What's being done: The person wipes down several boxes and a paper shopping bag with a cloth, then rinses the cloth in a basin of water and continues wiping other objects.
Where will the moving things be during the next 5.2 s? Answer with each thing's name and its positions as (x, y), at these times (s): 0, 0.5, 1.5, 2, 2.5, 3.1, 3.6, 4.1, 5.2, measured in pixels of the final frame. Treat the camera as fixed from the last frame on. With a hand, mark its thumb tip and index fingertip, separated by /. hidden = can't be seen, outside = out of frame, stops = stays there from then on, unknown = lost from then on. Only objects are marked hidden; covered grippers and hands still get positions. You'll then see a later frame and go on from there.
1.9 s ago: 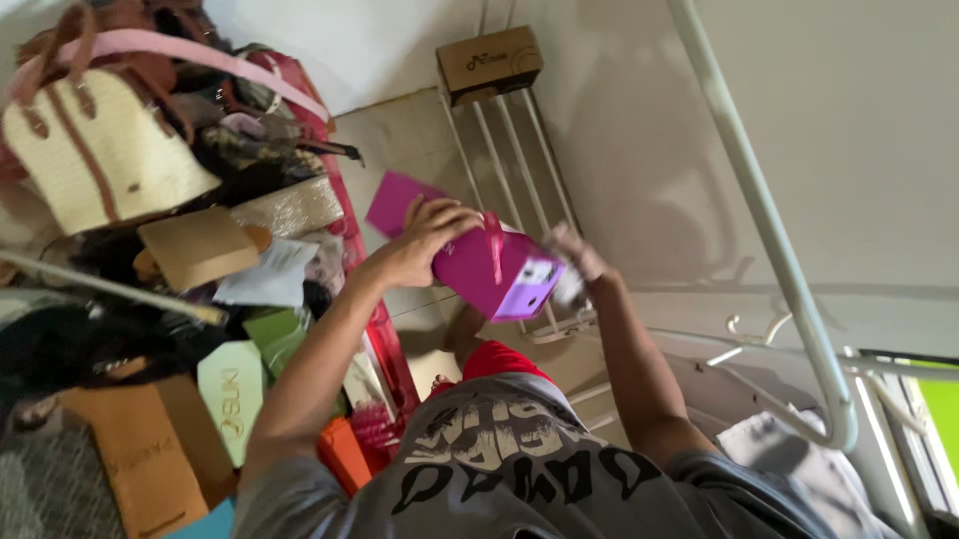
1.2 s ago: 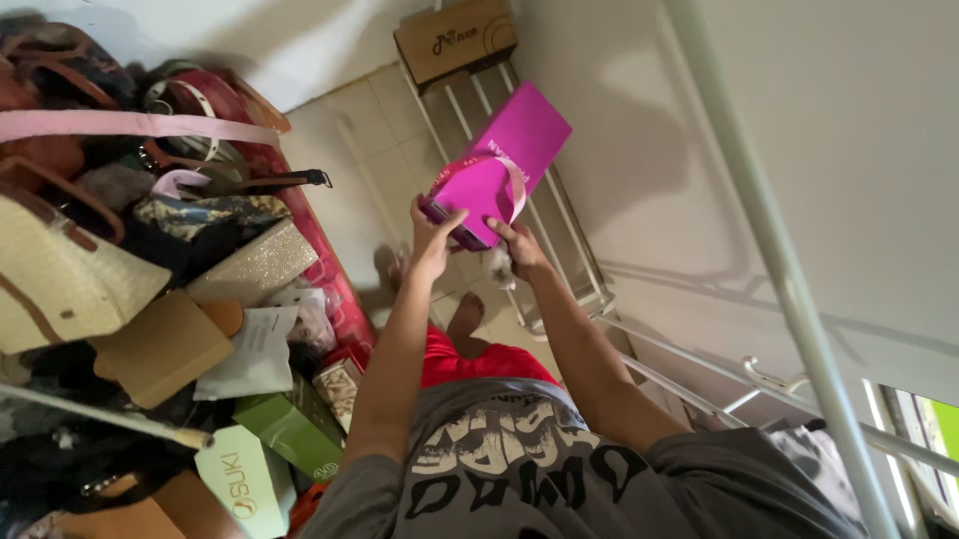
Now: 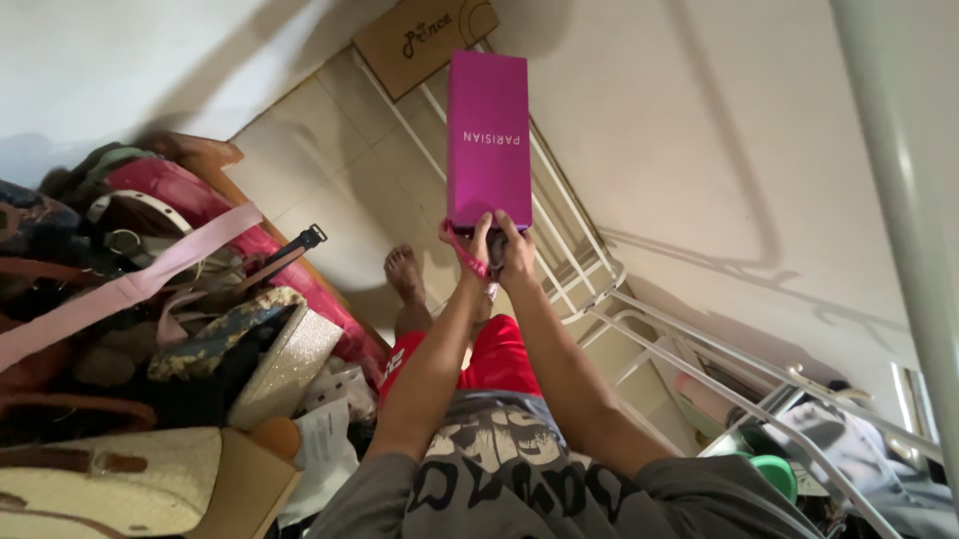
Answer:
magenta Parisian shoe box: (489, 139) (546, 87) (513, 83) (513, 83) (507, 98) (455, 162) stops
white and pink patterned cloth: (496, 258) (602, 194) (512, 171) (514, 164) (521, 176) (497, 265) (450, 394) (395, 523) (440, 520)
left hand: (486, 217)/(449, 214) (438, 174)/(427, 152) (483, 135)/(460, 141) (489, 132)/(453, 120) (490, 142)/(456, 131) (479, 251)/(493, 249) (435, 389)/(425, 379) outside outside
right hand: (504, 215)/(501, 211) (601, 165)/(588, 156) (520, 138)/(542, 133) (519, 130)/(539, 122) (522, 141)/(537, 132) (493, 249)/(487, 238) (452, 392)/(436, 376) (397, 526)/(385, 517) (424, 518)/(413, 514)

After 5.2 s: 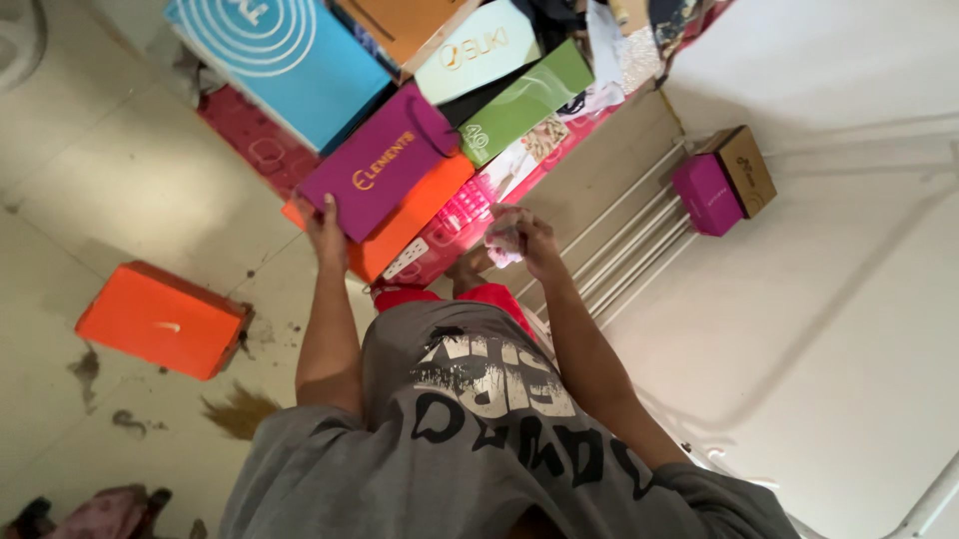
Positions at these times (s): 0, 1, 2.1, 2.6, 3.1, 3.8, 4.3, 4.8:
magenta Elements box with cord handle: (379, 162) (532, 105) (773, 167) (842, 141) (876, 101) outside outside outside
white and pink patterned cloth: (505, 237) (566, 201) (838, 119) (776, 74) (675, 50) (619, 37) (663, 89) (790, 47)
left hand: (328, 193)/(293, 185) (434, 148)/(436, 125) (599, 165)/(596, 101) (621, 144)/(616, 66) (617, 112)/(614, 50) (642, 82)/(677, 39) (652, 27)/(706, 10) (755, 7)/outside
right hand: (517, 220)/(503, 212) (578, 190)/(571, 167) (784, 148)/(853, 110) (719, 125)/(778, 71) (647, 129)/(696, 65) (608, 112)/(636, 32) (695, 141)/(701, 102) (726, 115)/(785, 71)

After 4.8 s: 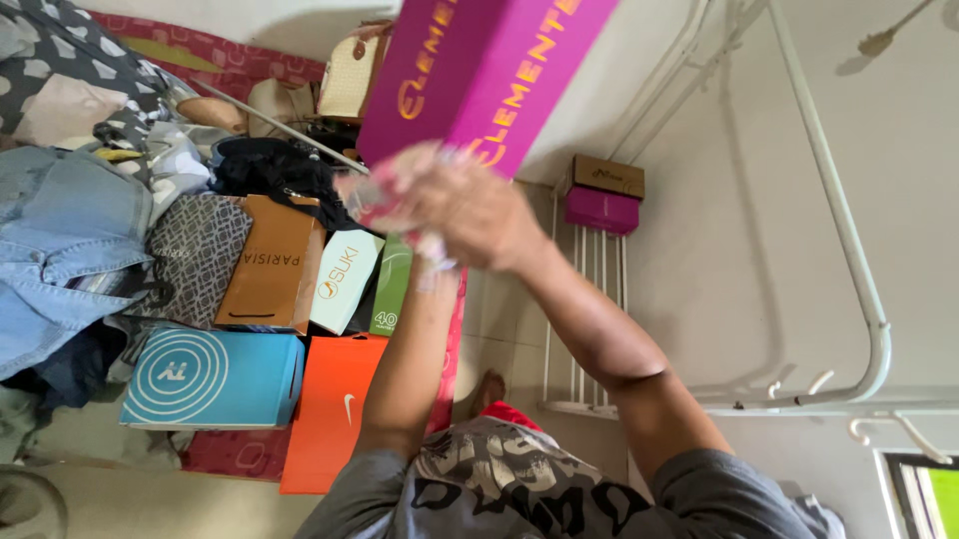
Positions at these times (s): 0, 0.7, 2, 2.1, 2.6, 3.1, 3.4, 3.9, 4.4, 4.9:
magenta Elements box with cord handle: (479, 75) (482, 96) (491, 135) (503, 147) (511, 159) (511, 140) (488, 104) (515, 120) (546, 153) (544, 197)
white and pink patterned cloth: (397, 195) (610, 80) (619, 92) (593, 109) (610, 117) (612, 116) (544, 185) (588, 159) (659, 125) (665, 140)
left hand: (394, 180)/(428, 128) (414, 185)/(462, 161) (420, 247)/(447, 261) (435, 256)/(454, 226) (432, 250)/(466, 222) (443, 248)/(472, 242) (428, 219)/(477, 190) (447, 235)/(472, 217) (460, 237)/(494, 202) (480, 266)/(523, 262)
right hand: (410, 239)/(404, 205) (557, 125)/(614, 87) (563, 114)/(637, 72) (611, 61)/(651, 24) (585, 116)/(647, 81) (593, 106)/(655, 66) (478, 220)/(523, 167) (564, 152)/(604, 110) (605, 152)/(633, 128) (599, 169)/(623, 134)

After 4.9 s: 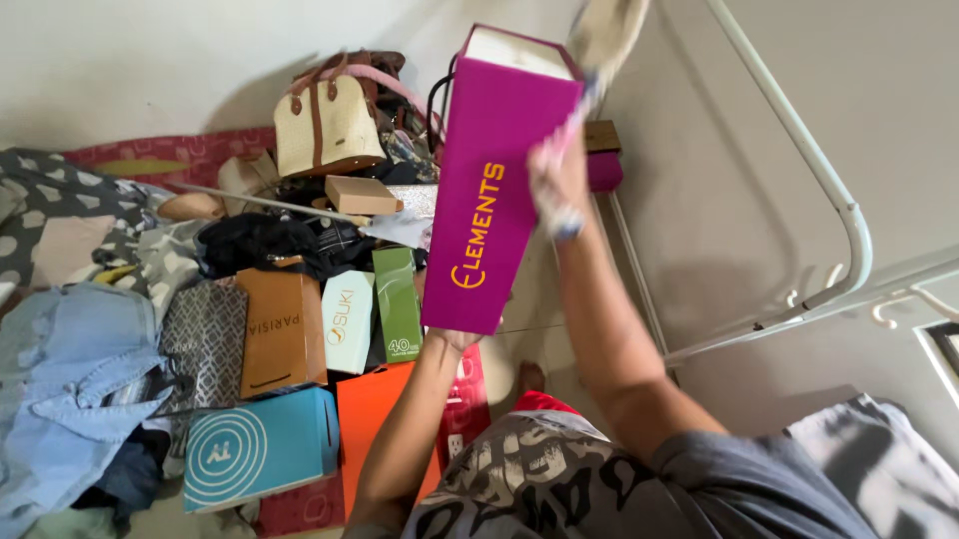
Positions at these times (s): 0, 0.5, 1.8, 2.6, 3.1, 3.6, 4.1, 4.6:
magenta Elements box with cord handle: (491, 187) (440, 240) hidden hidden hidden (399, 209) (377, 186) (351, 189)
white and pink patterned cloth: (587, 97) (507, 230) (446, 154) (420, 290) (407, 173) (426, 142) (463, 283) (487, 228)
left hand: (446, 271)/(489, 256) (408, 278)/(431, 218) unknown
right hand: (529, 146)/(546, 103) (473, 300)/(502, 207) (415, 151)/(434, 174) (428, 339)/(413, 322) (421, 239)/(418, 190) (393, 163)/(397, 91) (453, 311)/(444, 295) (504, 237)/(481, 217)

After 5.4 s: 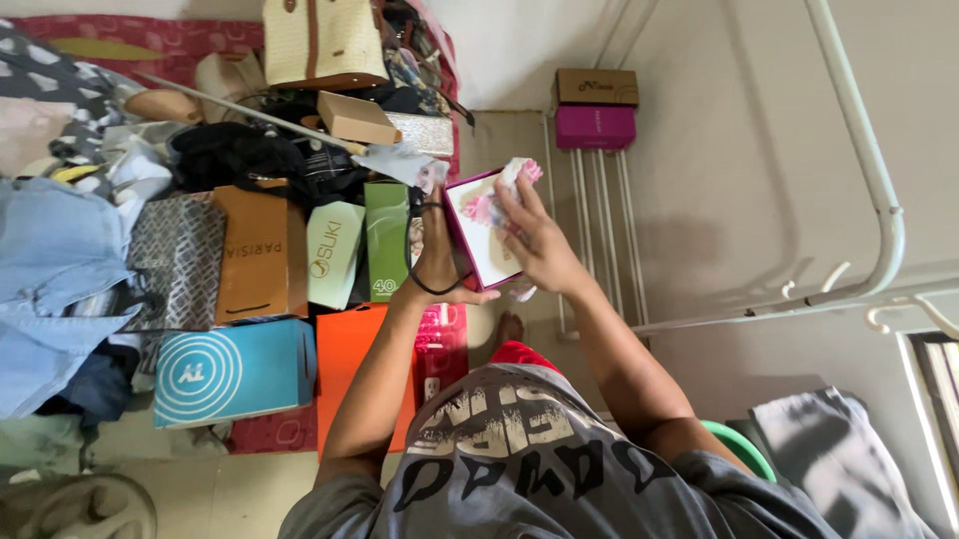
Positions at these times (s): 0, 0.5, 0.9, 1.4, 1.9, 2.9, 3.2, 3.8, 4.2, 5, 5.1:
magenta Elements box with cord handle: (482, 232) (504, 238) (530, 237) (563, 207) (515, 243) (556, 242) (522, 216) (553, 223) (528, 192) (473, 149) (457, 150)
white and pink patterned cloth: (502, 192) (536, 217) (591, 222) (585, 223) (549, 203) (620, 195) (544, 235) (636, 177) (604, 232) (562, 248) (582, 269)
left hand: (497, 294)/(438, 190) (544, 291)/(503, 195) (575, 289)/(553, 196) (564, 276)/(529, 184) (520, 279)/(498, 172) (531, 295)/(545, 189) (563, 253)/(547, 173) (579, 282)/(557, 166) (515, 186)/(511, 125) (429, 171)/(443, 152) (386, 163)/(411, 134)
right hand: (499, 231)/(497, 181) (520, 275)/(512, 230) (543, 281)/(536, 230) (525, 286)/(510, 224) (516, 275)/(514, 205) (635, 198)/(613, 200) (574, 273)/(554, 238) (622, 147)/(605, 140) (606, 225)/(590, 162) (570, 184)/(571, 133) (587, 231)/(596, 186)

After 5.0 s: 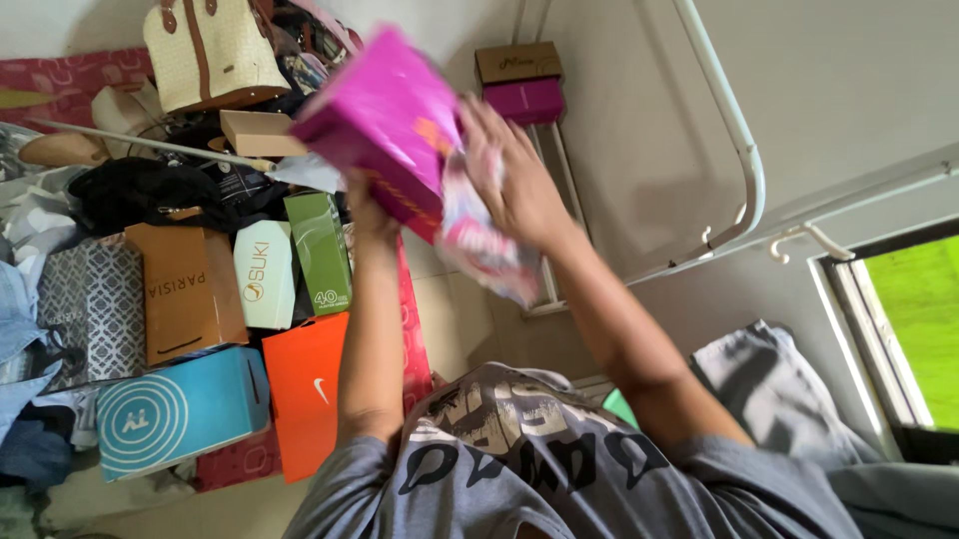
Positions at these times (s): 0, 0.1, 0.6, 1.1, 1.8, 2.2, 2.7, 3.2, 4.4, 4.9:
magenta Elements box with cord handle: (393, 138) (374, 142) (396, 141) (446, 175) (468, 185) (485, 184) (526, 122) (566, 146) (548, 185) (541, 193)
white and pink patterned cloth: (482, 232) (509, 249) (574, 92) (533, 116) (566, 207) (567, 168) (530, 179) (542, 191) (528, 220) (525, 229)
left hand: (348, 167)/(365, 145) (298, 165)/(324, 130) (329, 168)/(358, 133) (383, 186)/(417, 166) (475, 176)/(452, 137) (495, 169)/(485, 125) (544, 89)/(540, 77) (525, 140)/(502, 148) (521, 178)/(497, 168) (510, 188)/(486, 185)
right hand: (481, 166)/(473, 114) (508, 211)/(511, 164) (585, 70)/(592, 25) (544, 116)/(537, 66) (543, 211)/(556, 206) (555, 169)/(560, 153) (536, 145)/(541, 139) (579, 162)/(556, 170) (554, 198)/(558, 215) (550, 204)/(550, 218)

